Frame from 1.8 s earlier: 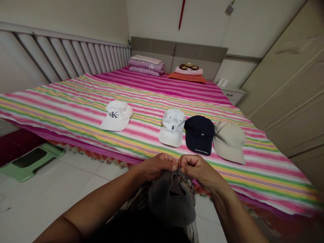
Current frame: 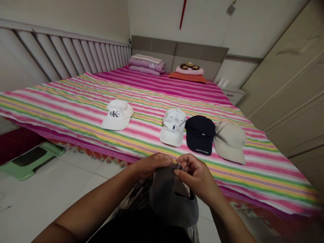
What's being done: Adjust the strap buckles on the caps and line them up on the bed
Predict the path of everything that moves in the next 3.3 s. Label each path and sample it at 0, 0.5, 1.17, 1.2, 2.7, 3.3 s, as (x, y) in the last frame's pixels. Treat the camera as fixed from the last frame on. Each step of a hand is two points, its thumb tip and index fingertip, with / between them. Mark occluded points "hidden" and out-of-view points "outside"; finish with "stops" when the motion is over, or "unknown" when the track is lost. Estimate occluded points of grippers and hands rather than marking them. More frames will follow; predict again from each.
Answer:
gray baseball cap with white lettering: (172, 196) (171, 192) (169, 192) (168, 192) (165, 195) (164, 194)
left hand: (173, 160)/(174, 167) (175, 173)/(177, 165) (174, 169)/(176, 164) (174, 169)/(176, 164) stops
right hand: (175, 170)/(178, 164) (186, 158)/(182, 163) (180, 166)/(180, 169) (180, 166)/(179, 169) (177, 172)/(176, 165) (176, 172)/(174, 167)

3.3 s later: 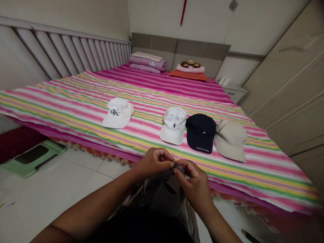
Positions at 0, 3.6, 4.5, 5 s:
gray baseball cap with white lettering: (165, 191) (133, 160) (118, 158) (136, 127)
right hand: (176, 170)/(174, 164) (155, 166)/(152, 161) (153, 134)/(153, 135) (153, 107)/(153, 108)

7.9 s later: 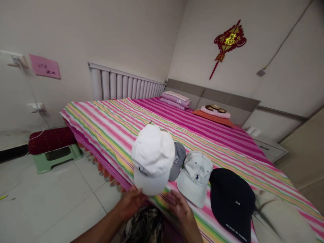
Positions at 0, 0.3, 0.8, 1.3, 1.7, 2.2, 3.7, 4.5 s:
white CK baseball cap: (153, 158) (180, 211) outside outside outside outside outside outside
left hand: (144, 187)/(144, 175) (147, 215)/(155, 208) (167, 210)/(174, 199) (186, 229)/(187, 220) (200, 236)/(197, 231) (203, 240)/(202, 238) (208, 241)/(201, 228) outside/(213, 237)
right hand: (177, 205)/(171, 193) (210, 218)/(196, 193) outside outside outside outside outside outside

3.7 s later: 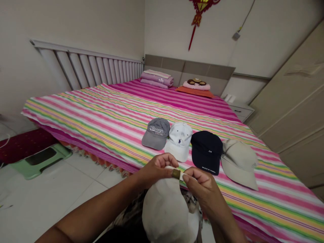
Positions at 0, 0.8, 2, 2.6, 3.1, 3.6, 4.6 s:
left hand: (178, 172)/(175, 168) (181, 180)/(182, 170) (176, 175)/(174, 168) (178, 179)/(176, 171) (176, 179)/(176, 171) (175, 180)/(172, 170) (167, 169)/(164, 172)
right hand: (183, 173)/(185, 184) (184, 172)/(186, 184) (183, 173)/(183, 183) (182, 172)/(181, 180) (181, 175)/(183, 183) (174, 182)/(175, 171) (174, 184)/(173, 179)

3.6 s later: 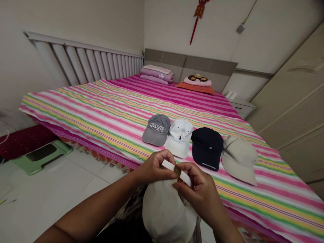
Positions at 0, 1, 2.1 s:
white CK baseball cap: (167, 209) (165, 210) (178, 211)
left hand: (177, 176)/(173, 167) (168, 165)/(165, 168) (178, 172)/(176, 175)
right hand: (175, 178)/(177, 167) (176, 180)/(175, 175) (203, 167)/(193, 179)

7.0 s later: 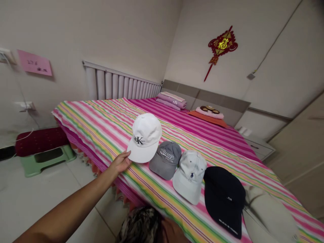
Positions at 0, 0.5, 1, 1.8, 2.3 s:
white CK baseball cap: (145, 138) (145, 144) stops
left hand: (131, 152)/(134, 145) (134, 148)/(135, 145) (127, 154)/(126, 154) (153, 167)/(152, 166) (153, 167)/(152, 167)

